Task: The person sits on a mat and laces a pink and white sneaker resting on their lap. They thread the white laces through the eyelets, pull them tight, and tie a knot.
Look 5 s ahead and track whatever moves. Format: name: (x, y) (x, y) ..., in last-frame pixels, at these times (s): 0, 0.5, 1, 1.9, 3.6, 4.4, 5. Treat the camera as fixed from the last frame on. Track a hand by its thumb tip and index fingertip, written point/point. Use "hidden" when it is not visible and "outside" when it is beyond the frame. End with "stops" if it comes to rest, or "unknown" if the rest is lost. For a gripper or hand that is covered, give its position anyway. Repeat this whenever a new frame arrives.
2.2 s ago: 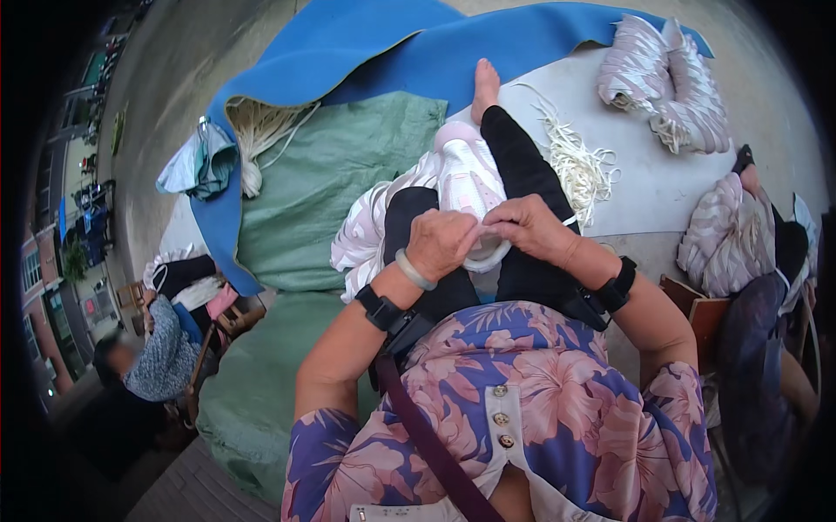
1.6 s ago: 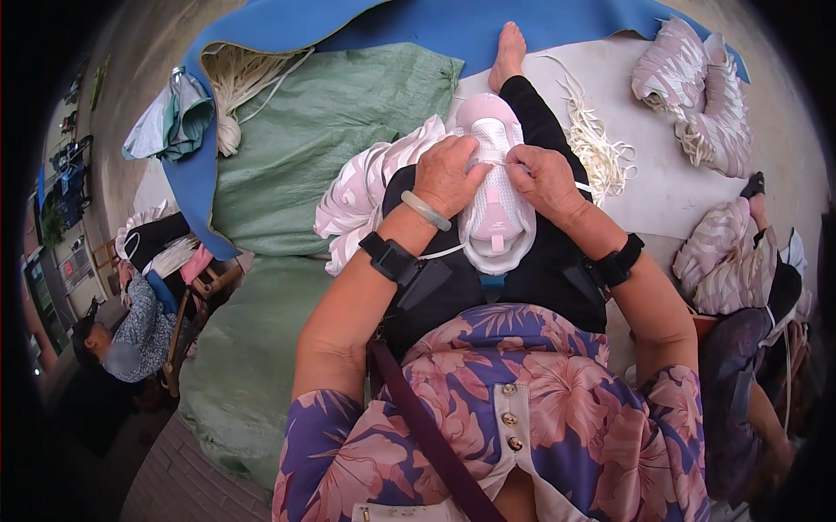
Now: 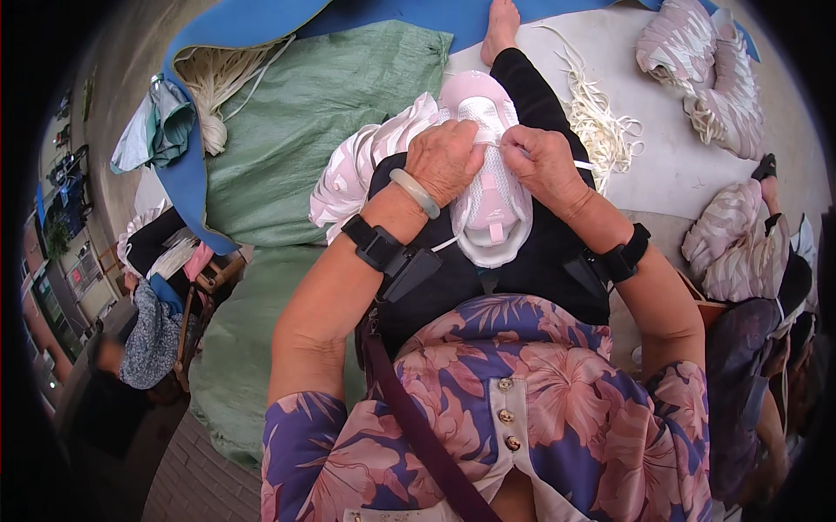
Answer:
white shoelace: (489, 144) (487, 146) (485, 146) (479, 146) stops
left hand: (479, 148)/(470, 135) (478, 150)/(471, 135) (479, 156)/(470, 141) (474, 167)/(463, 145) (468, 165)/(460, 151) (469, 161)/(462, 148) (468, 146)/(458, 147)
right hand: (507, 148)/(508, 148) (505, 148)/(505, 148) (502, 146)/(506, 144) (498, 147)/(505, 146) (492, 156)/(495, 152) (490, 152)/(489, 146) (485, 149)/(483, 145)

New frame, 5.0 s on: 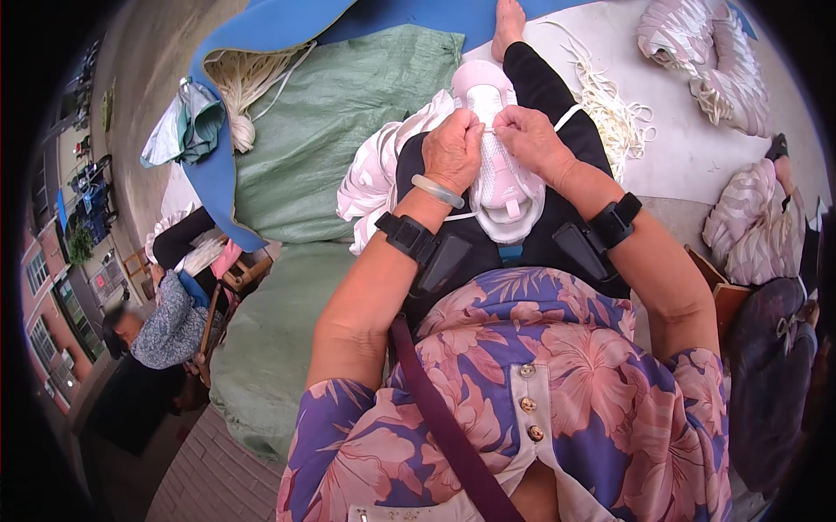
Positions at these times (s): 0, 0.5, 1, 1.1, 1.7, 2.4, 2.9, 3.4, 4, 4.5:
white shoelace: (489, 129) (486, 133) (495, 127) (500, 129) (498, 124) (557, 255) (510, 230) (488, 145) (491, 127) (491, 129)
left hand: (481, 127)/(472, 129) (290, 195)/(290, 205) (455, 143)/(462, 127) (453, 140)/(460, 132) (185, 162)/(183, 156) (80, 237)/(72, 226) (58, 258)/(55, 253) (184, 195)/(181, 210) (466, 135)/(466, 154) (460, 133)/(465, 144)
right hand: (498, 131)/(496, 128) (537, 136)/(518, 116) (544, 138)/(543, 130) (556, 140)/(555, 128) (708, 100)/(706, 91) unknown

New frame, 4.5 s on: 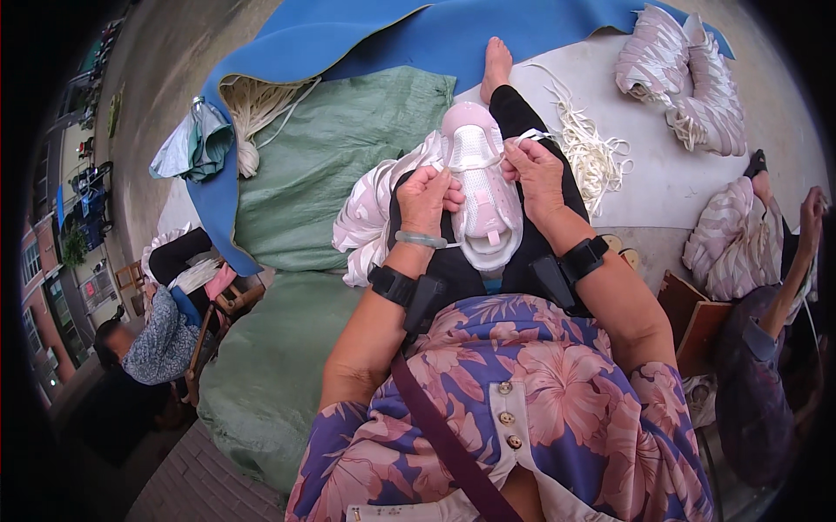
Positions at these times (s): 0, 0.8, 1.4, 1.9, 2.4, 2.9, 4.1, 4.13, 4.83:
left hand: (448, 170)/(451, 180) (450, 177)/(445, 186) (448, 169)/(437, 174) (453, 170)/(444, 170) (468, 174)/(449, 162) (459, 193)/(448, 178) (457, 179)/(439, 160) (450, 174)/(436, 156) (453, 179)/(447, 169)
right hand: (505, 148)/(502, 147) (499, 164)/(501, 159) (487, 167)/(498, 156) (504, 163)/(511, 157) (513, 165)/(517, 159) (469, 187)/(470, 182) (640, 259)/(645, 258) (633, 260)/(638, 259) (522, 205)/(515, 185)

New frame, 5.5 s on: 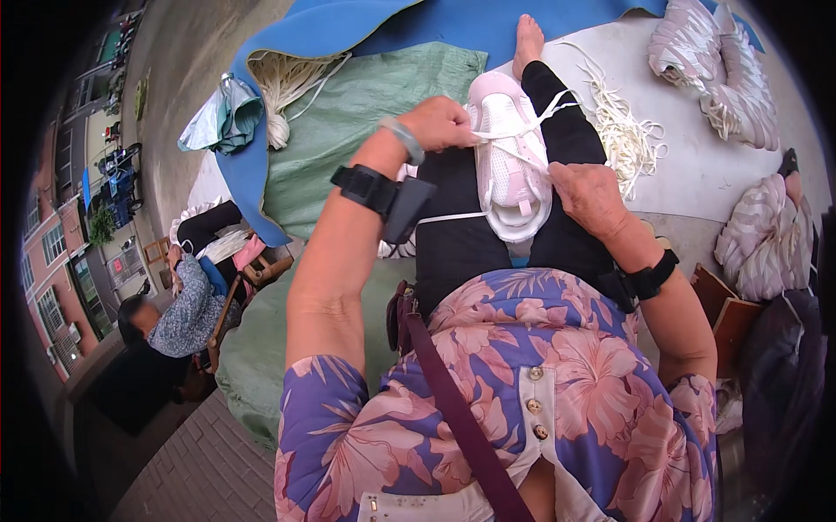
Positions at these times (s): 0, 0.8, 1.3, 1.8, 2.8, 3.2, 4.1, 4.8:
white shoelace: (503, 136) (505, 137) (513, 140) (515, 141) (516, 139) (523, 135) (508, 140) (508, 140)
left hand: (473, 141)/(460, 143) (479, 145)/(475, 136) (497, 152)/(490, 135) (503, 137)/(470, 114) (510, 143)/(495, 114) (516, 153)/(510, 156) (449, 165)/(443, 157) (493, 218)/(485, 213)
right hand: (559, 179)/(561, 180) (673, 241)/(672, 226) (700, 275)/(704, 263) (534, 182)/(547, 127) (535, 158)/(519, 136) (539, 156)/(532, 123) (531, 129)/(532, 121) (529, 130)/(521, 124)

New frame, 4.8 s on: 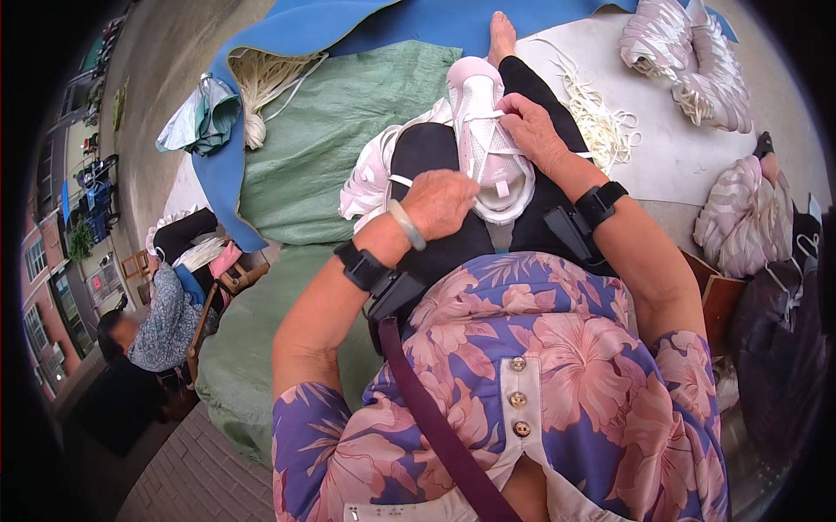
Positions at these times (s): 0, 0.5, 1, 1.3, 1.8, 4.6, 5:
left hand: (472, 203)/(464, 199) (475, 204)/(467, 199) (351, 182)/(352, 184) (257, 252)/(256, 248) (229, 272)/(226, 265) (221, 262)/(226, 276) (459, 156)/(451, 135)
right hand: (505, 118)/(497, 112) (514, 149)/(516, 134) (598, 146)/(601, 140) (750, 209)/(751, 197) (797, 235)/(799, 224) (781, 163)/(782, 170) (533, 144)/(535, 127)

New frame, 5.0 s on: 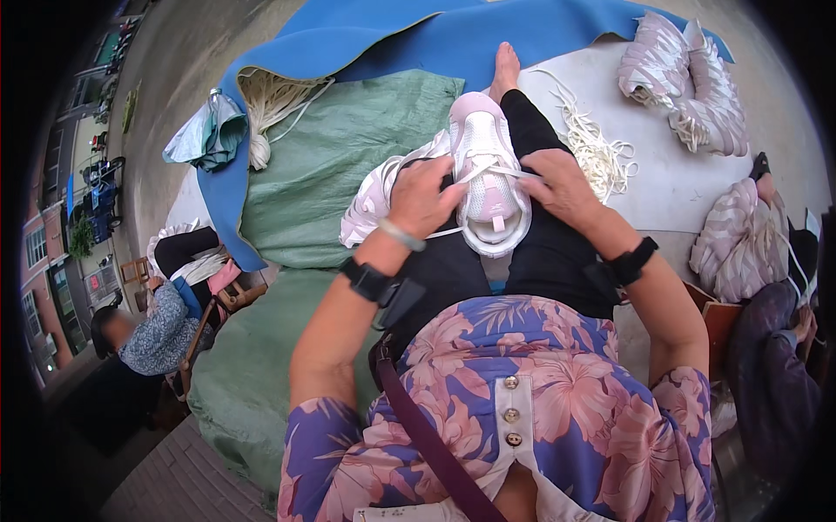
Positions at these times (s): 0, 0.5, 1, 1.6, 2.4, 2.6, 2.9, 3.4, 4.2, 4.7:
left hand: (456, 190)/(449, 169) (470, 188)/(456, 174) (460, 190)/(453, 174) (463, 207)/(459, 192) (523, 286)/(535, 275) (490, 287)/(514, 260) (408, 261)/(418, 233) (438, 199)/(446, 181) (360, 224)/(366, 219) (253, 267)/(252, 267)
right hand: (529, 178)/(531, 162) (507, 208)/(512, 192) (533, 240)/(538, 236) (554, 194)/(552, 189) (491, 147)/(491, 142) (570, 133)/(565, 123) (702, 169)/(703, 175) (541, 183)/(534, 167) (658, 196)/(656, 191) (598, 157)/(592, 157)

